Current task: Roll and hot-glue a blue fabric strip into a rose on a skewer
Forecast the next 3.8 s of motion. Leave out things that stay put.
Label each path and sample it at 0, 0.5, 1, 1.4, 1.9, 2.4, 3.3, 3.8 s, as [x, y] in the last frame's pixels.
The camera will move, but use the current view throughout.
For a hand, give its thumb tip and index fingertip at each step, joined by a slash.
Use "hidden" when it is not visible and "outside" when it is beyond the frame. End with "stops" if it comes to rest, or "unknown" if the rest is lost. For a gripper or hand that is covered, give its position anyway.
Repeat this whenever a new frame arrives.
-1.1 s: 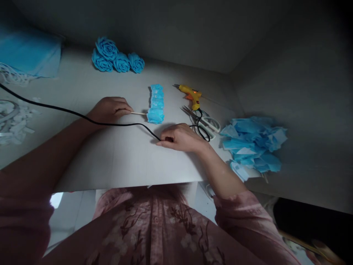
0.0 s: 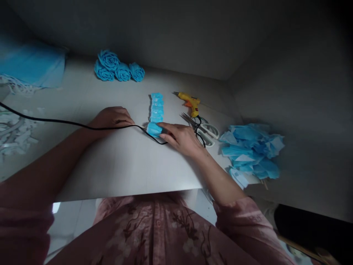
yellow hot glue gun: [190, 102] [190, 102] [190, 102] [190, 102] [190, 102] [190, 102] [191, 91] [183, 92]
right hand: [158, 134]/[156, 124] [159, 131]/[160, 121] [214, 100]/[200, 107] [207, 110]/[204, 111] [206, 136]/[202, 120] [205, 132]/[204, 120] [194, 99]/[195, 97] [180, 95]/[180, 102]

